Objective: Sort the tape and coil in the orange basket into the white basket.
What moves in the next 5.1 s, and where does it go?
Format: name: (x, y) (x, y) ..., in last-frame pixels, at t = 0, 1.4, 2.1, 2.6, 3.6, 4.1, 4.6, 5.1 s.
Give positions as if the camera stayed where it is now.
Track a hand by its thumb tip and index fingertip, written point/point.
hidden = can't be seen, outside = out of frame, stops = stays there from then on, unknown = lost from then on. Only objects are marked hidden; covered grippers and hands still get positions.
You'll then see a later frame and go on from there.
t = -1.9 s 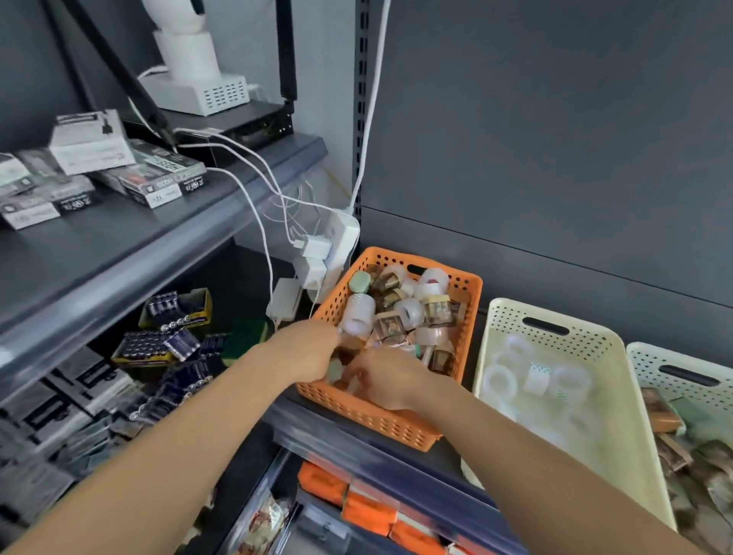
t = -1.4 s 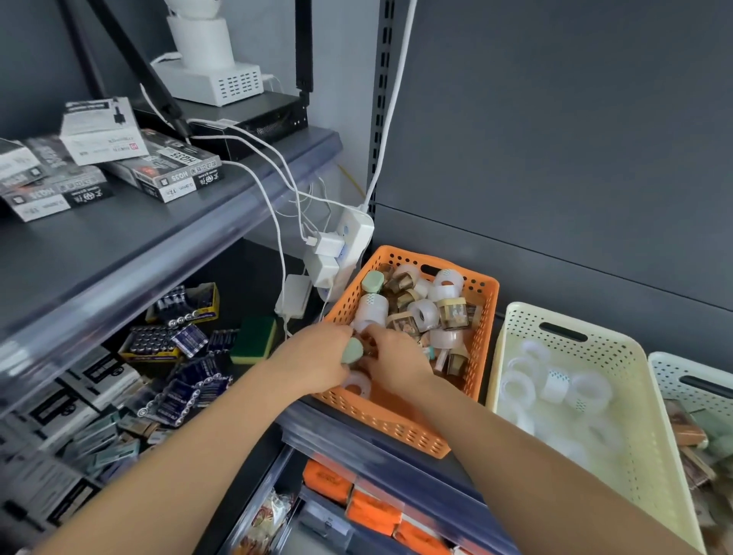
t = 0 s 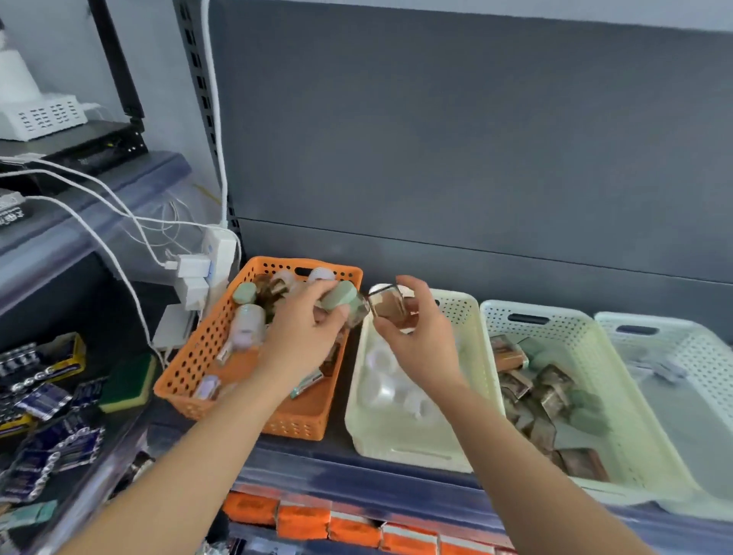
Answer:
bunch of small wrapped erasers: hidden hidden hidden (256, 352) (274, 401) (316, 310) (529, 316) (671, 375)
bunch of teal and white erasers: hidden hidden hidden (268, 349) (284, 354) (331, 299) (601, 317) (731, 380)
left hand: (346, 303)/(341, 278) (402, 357)/(400, 346) (229, 375)/(225, 384) (253, 357)/(251, 354) (290, 410)/(285, 392) (327, 319)/(328, 306) (539, 323)/(537, 321) (663, 386)/(665, 365)
right hand: (376, 319)/(392, 281) (448, 361)/(439, 345) (306, 373)/(295, 360) (296, 365)/(297, 365) (303, 358)/(306, 353) (337, 311)/(340, 298) (555, 325)/(574, 320) (691, 383)/(694, 369)

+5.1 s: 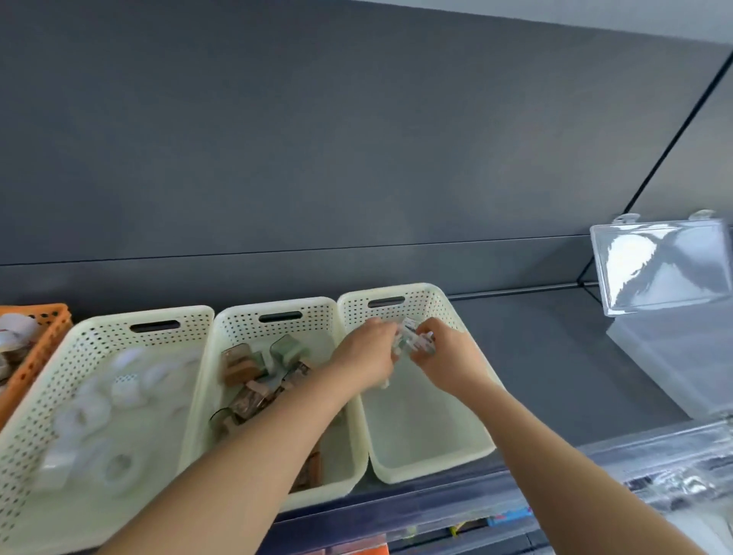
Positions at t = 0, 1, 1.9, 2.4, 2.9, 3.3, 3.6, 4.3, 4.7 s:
bunch of teal and white erasers: (419, 340) (374, 351) hidden hidden hidden hidden hidden hidden hidden
wide clear tape roll: outside outside outside outside outside (95, 441) (89, 441) hidden hidden
clear tape roll with dotted core: hidden hidden hidden hidden outside (114, 406) (116, 415) hidden hidden
left hand: (390, 356)/(396, 334) (113, 355)/(124, 340) outside outside outside (101, 399)/(90, 404) (60, 390)/(66, 391) outside outside
right hand: (414, 346)/(419, 331) (194, 348)/(192, 321) outside outside outside (97, 389)/(120, 386) (91, 388)/(111, 387) outside outside

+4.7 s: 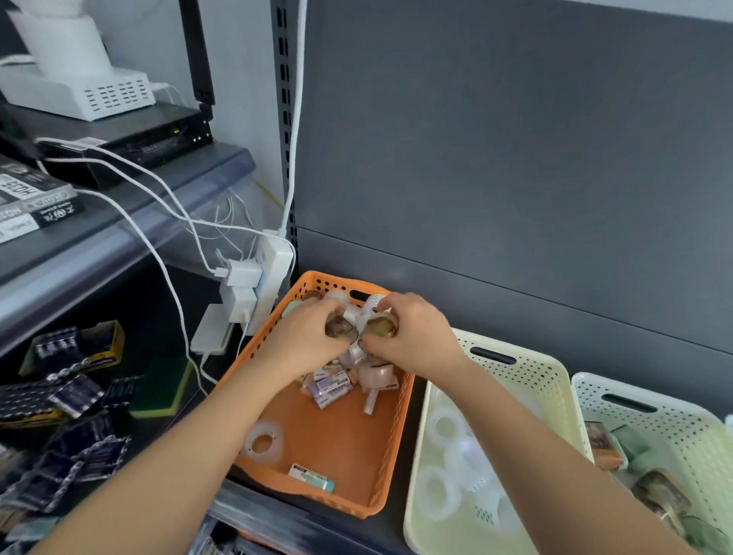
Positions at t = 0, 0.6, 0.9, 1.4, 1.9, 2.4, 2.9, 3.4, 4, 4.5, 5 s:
dark brown pencil sharpener: (340, 326) (487, 329) (631, 398) (647, 485) hidden hidden hidden hidden hidden hidden hidden
amber pencil sharpener: (380, 326) (524, 345) (670, 422) (657, 494) hidden hidden hidden hidden hidden hidden hidden
bunch of pastel wrapped erasers: hidden (301, 361) (301, 361) (301, 361) (301, 361) (301, 361) (298, 359) (296, 356) (340, 346) (576, 376) outside
bunch of purple and white erasers: (330, 386) (330, 386) (330, 386) (330, 386) (330, 386) (329, 388) (324, 390) (330, 397) (367, 354) (610, 405) outside
left hand: (353, 332)/(348, 303) (495, 339)/(496, 301) (635, 410)/(630, 362) (617, 476)/(630, 442) (500, 395)/(497, 377) (278, 389)/(297, 381) (304, 370)/(317, 352) (309, 394)/(324, 374) (348, 365)/(355, 339) (578, 395)/(583, 368) outside
right hand: (367, 335)/(375, 306) (505, 359)/(528, 331) (645, 426)/(669, 395) (685, 491)/(665, 443) (543, 405)/(535, 379) (364, 401)/(348, 389) (345, 387)/(335, 376) (345, 399)/(333, 372) (355, 353)/(355, 357) (605, 401)/(607, 416) outside

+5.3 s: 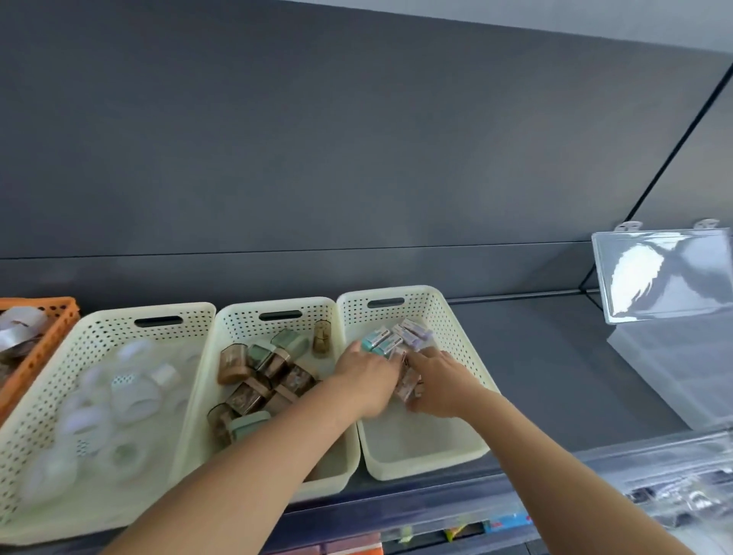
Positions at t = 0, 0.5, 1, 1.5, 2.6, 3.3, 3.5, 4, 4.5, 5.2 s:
bunch of slim wrapped erasers: outside outside outside outside outside (22, 348) (152, 341) (401, 366) (399, 411) hidden
bunch of white wrapped erasers: outside outside outside outside outside (65, 342) (188, 340) (418, 373) (428, 413) hidden
left hand: (377, 374)/(399, 344) (303, 335)/(301, 323) outside outside outside (33, 351)/(49, 339) (164, 341)/(178, 334) (388, 389)/(400, 380) (374, 380)/(377, 369) outside
right hand: (404, 398)/(406, 355) (341, 333)/(337, 315) (1, 414)/outside outside outside (41, 350)/(55, 336) (168, 344)/(178, 333) (402, 383)/(418, 360) (387, 380)/(392, 364) (46, 404)/(48, 383)

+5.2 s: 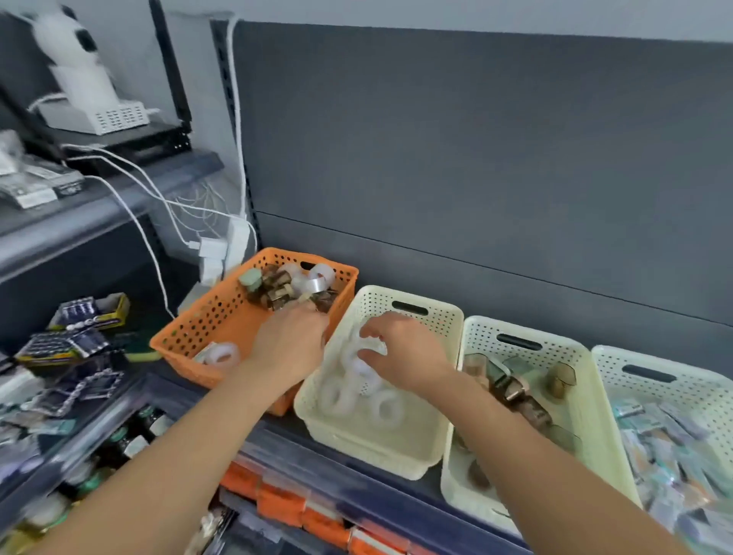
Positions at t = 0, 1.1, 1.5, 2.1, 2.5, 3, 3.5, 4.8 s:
clear tape roll: (222, 356) (273, 288) (352, 367) (332, 378) hidden hidden hidden hidden
clear tape roll: hidden (298, 284) (381, 374) (367, 379) stops
brown translucent pencil sharpener: hidden hidden hidden hidden (279, 287) (284, 292) (363, 279) hidden
amber pencil sharpener: hidden hidden (293, 298) (293, 298) (293, 297) (292, 293) (380, 274) hidden
left hand: (316, 329)/(320, 336) (274, 293)/(258, 305) (361, 367)/(344, 364) (349, 352)/(334, 350) (268, 296)/(285, 285) (277, 293)/(287, 282) (358, 275)/(368, 261) (360, 301)/(369, 301)
right hand: (359, 346)/(359, 331) (293, 291)/(301, 294) (373, 378)/(390, 379) (355, 338)/(372, 341) (291, 310)/(300, 285) (302, 309)/(309, 288) (378, 284)/(403, 268) (392, 316)/(398, 302)

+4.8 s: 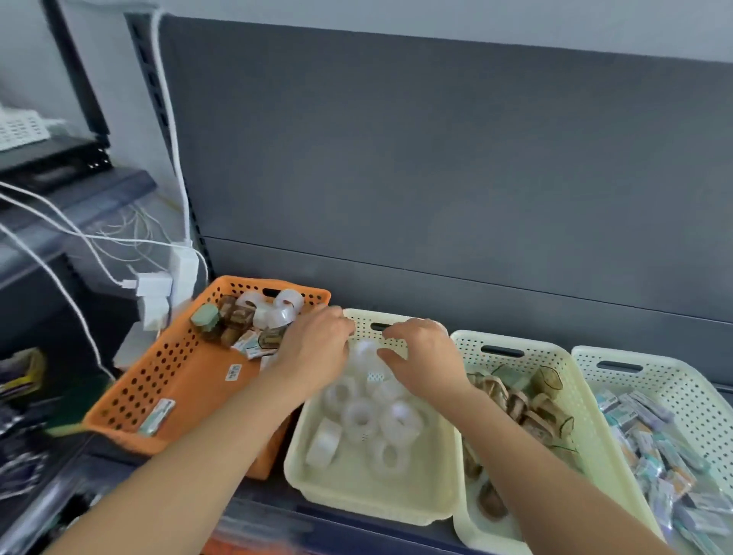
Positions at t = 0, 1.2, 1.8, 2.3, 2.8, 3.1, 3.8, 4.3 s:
small clear tape roll: (265, 317) (260, 309) (258, 294) (274, 298) (361, 333) (370, 360) hidden hidden
small clear tape roll: (289, 301) (282, 299) (286, 305) (298, 307) (385, 338) (400, 363) hidden hidden
frosted tape roll: (282, 316) (270, 313) (269, 317) (203, 433) stops
dark brown pencil sharpener: hidden hidden hidden hidden hidden (293, 339) (283, 335) (283, 325)
left hand: (342, 332)/(350, 330) (254, 311)/(257, 304) (260, 303)/(256, 304) (277, 306)/(270, 304) (367, 337)/(361, 328) (370, 369)/(369, 348) (242, 353)/(249, 313) (251, 336)/(256, 309)
right hand: (380, 346)/(382, 328) (273, 326)/(273, 295) (262, 328)/(279, 319) (298, 317)/(290, 315) (389, 346)/(383, 326) (394, 363)/(391, 349) (289, 344)/(283, 327) (280, 331)/(279, 308)

